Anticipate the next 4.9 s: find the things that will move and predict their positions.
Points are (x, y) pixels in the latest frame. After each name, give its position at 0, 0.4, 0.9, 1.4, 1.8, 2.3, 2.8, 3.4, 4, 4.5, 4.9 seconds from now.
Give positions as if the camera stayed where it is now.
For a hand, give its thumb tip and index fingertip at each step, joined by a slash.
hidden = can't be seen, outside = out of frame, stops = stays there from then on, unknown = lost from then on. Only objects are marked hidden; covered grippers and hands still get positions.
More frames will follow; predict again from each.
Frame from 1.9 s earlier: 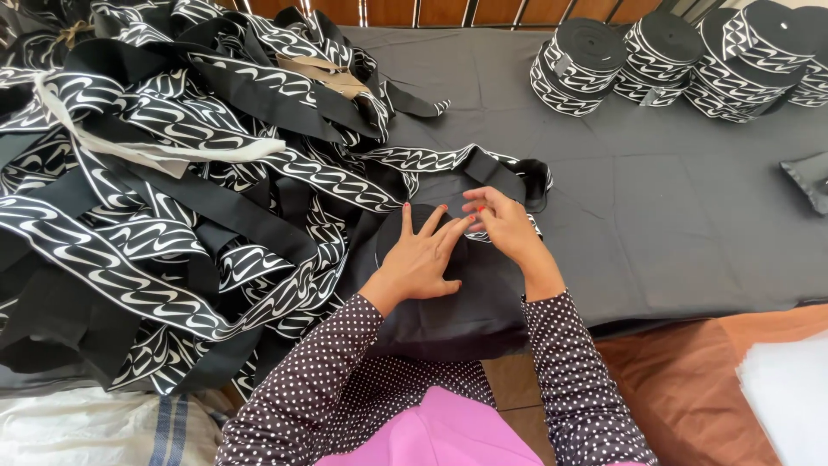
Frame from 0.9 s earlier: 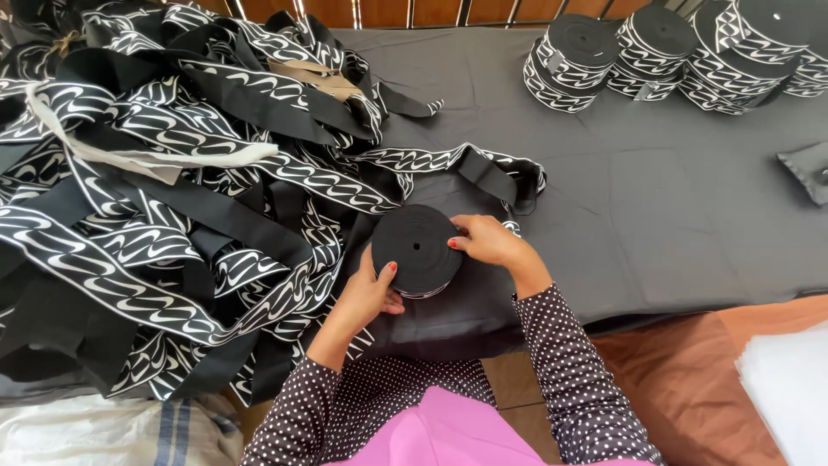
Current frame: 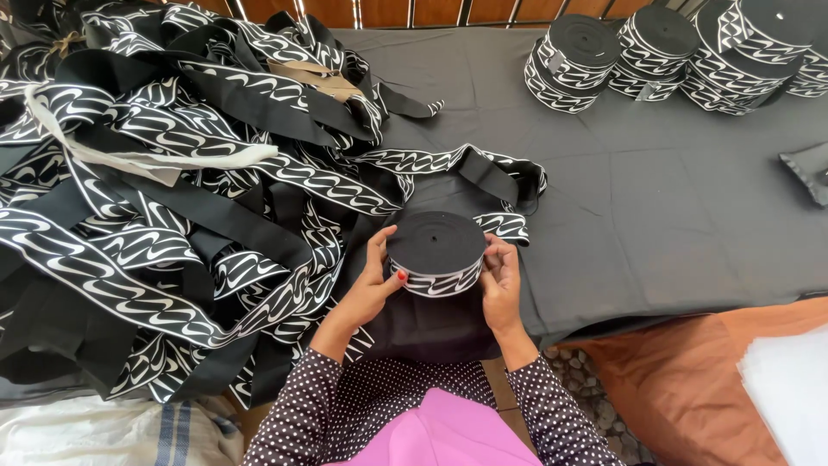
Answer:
roll of black-and-white elastic band: (436, 252) (424, 255) (425, 253) (420, 260) (421, 260) (422, 266) (418, 276) stops
loose strip of black-and-white elastic band: (486, 173) (486, 173) (486, 173) (481, 177) (483, 177) (483, 178) (503, 180) (485, 166) (475, 165) (483, 166) (483, 166)
left hand: (408, 272)/(396, 228) (377, 282)/(393, 220) (451, 279)/(416, 227) (430, 294)/(425, 226) (474, 279)/(428, 220) (464, 295)/(452, 232) (444, 318)/(460, 258) (444, 315)/(462, 261) (445, 316)/(471, 270) (446, 316)/(467, 270) (453, 316)/(471, 256)
right hand: (481, 272)/(489, 258) (479, 280)/(475, 265) (470, 262)/(470, 240) (469, 252)/(462, 235) (472, 256)/(462, 236) (489, 223)/(500, 196) (554, 186)/(556, 167) (513, 220)/(514, 265) (467, 203)/(471, 190) (497, 250)/(492, 247) (465, 297)/(473, 272)

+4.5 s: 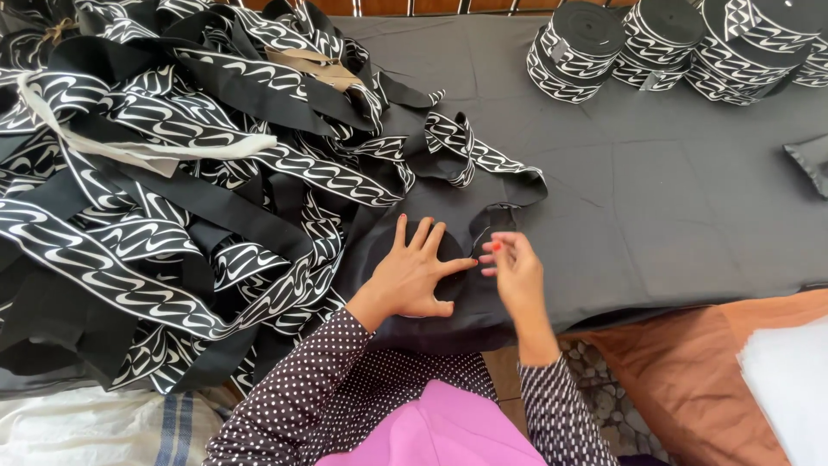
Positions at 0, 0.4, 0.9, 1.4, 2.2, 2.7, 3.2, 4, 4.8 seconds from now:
roll of black-and-white elastic band: (419, 268) (422, 268) (422, 267) (421, 267) (435, 261) (436, 259) (435, 259) (436, 256) (433, 248)
loose strip of black-and-white elastic band: (486, 158) (486, 158) (482, 159) (479, 161) (478, 160) (474, 159) (472, 158) (459, 152) (453, 147)
left hand: (448, 308)/(469, 262) (455, 308)/(473, 248) (459, 311)/(459, 227) (461, 294)/(446, 217) (452, 281)/(452, 216) (454, 273)/(414, 227) (455, 275)/(423, 229) (439, 282)/(440, 224) (426, 254)/(399, 213)
right hand: (499, 243)/(494, 239) (468, 290)/(476, 265) (459, 258)/(462, 233) (454, 245)/(449, 223) (467, 235)/(460, 212) (462, 231)/(452, 211) (464, 230)/(454, 210) (446, 222)/(437, 208) (447, 218)/(434, 201)

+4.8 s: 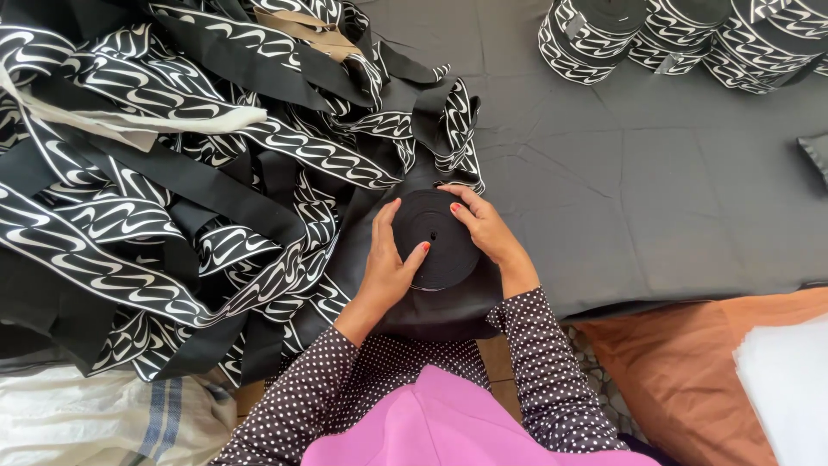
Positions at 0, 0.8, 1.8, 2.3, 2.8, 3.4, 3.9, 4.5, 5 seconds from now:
loose strip of black-and-white elastic band: (458, 132) (461, 133) (457, 133) (456, 130) (454, 129) (453, 126) (449, 135) (491, 92) (445, 124)
left hand: (425, 246)/(398, 201) (428, 250)/(395, 195) (436, 284)/(428, 210) (435, 273)/(419, 205) (441, 289)/(433, 209) (457, 291)/(454, 207) (474, 271)/(465, 220) (466, 291)/(471, 242) (464, 292)/(467, 242)
right hand: (449, 208)/(435, 189) (461, 220)/(461, 202) (459, 226)/(460, 198) (458, 214)/(457, 198) (453, 223)/(455, 203) (467, 208)/(454, 195) (475, 193)/(477, 166) (551, 76)/(545, 69) (459, 164)/(475, 161)

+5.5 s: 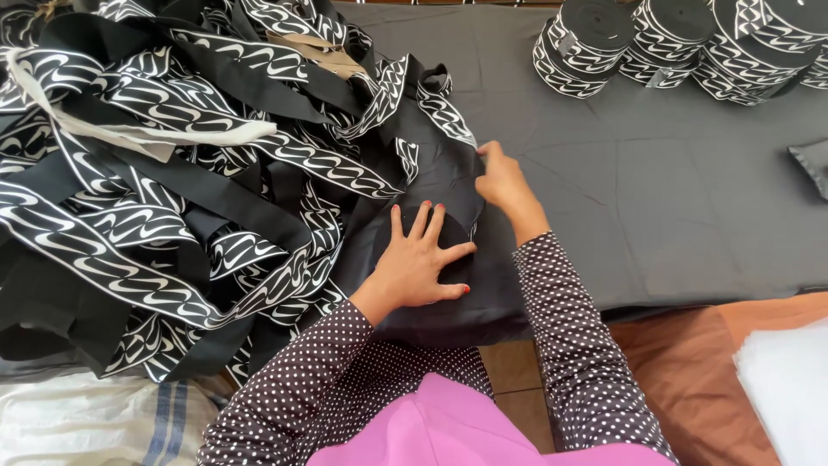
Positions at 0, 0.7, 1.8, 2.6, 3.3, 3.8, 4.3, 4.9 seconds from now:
left hand: (465, 292)/(469, 246) (466, 293)/(471, 247) (466, 292)/(471, 246) (463, 292)/(472, 244) (464, 294)/(466, 217) (459, 267)/(435, 205) (443, 271)/(417, 219) (435, 273)/(434, 217)
right hand: (482, 182)/(482, 155) (473, 150)/(470, 142) (490, 150)/(481, 124) (479, 277)/(485, 252) (471, 231)/(459, 212) (456, 223)/(447, 203) (456, 225)/(444, 203) (449, 223)/(439, 197)

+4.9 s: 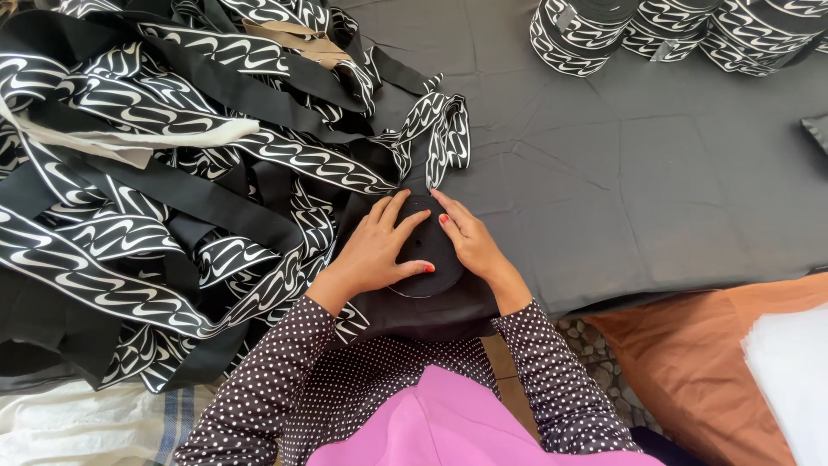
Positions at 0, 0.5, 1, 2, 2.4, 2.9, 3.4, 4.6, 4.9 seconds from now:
loose strip of black-and-white elastic band: (450, 131) (441, 128) (438, 127) (433, 137) (433, 142) (437, 143) (437, 145) (449, 139) (449, 139)
left hand: (429, 270)/(426, 212) (436, 260)/(397, 209) (437, 265)/(415, 216) (436, 265)/(396, 222) (431, 267)/(421, 213) (448, 248)/(413, 189) (465, 260)/(427, 200) (429, 297)/(440, 228) (429, 287)/(428, 219)
right hand: (442, 217)/(431, 191) (437, 208)/(425, 188) (443, 216)/(433, 193) (441, 207)/(425, 192) (445, 205)/(429, 190) (429, 200)/(420, 190) (451, 183)/(426, 189) (445, 220)/(440, 203) (448, 211)/(430, 195)

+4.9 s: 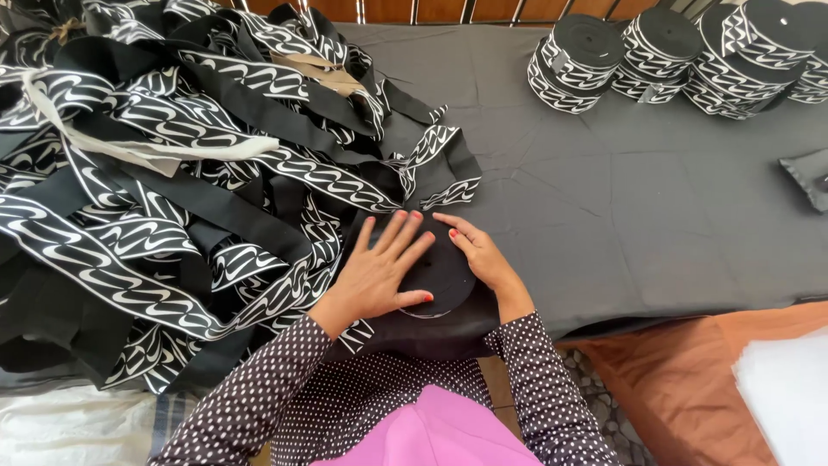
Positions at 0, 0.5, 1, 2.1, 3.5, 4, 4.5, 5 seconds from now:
loose strip of black-and-white elastic band: (453, 163) (451, 160) (447, 156) (443, 155) (446, 177) stops
left hand: (429, 300)/(431, 236) (431, 282)/(403, 239) (425, 281)/(428, 225) (436, 322)/(441, 259) (430, 298)/(428, 232) (449, 321)/(428, 252) (421, 313)/(433, 246) (475, 303)/(435, 238)

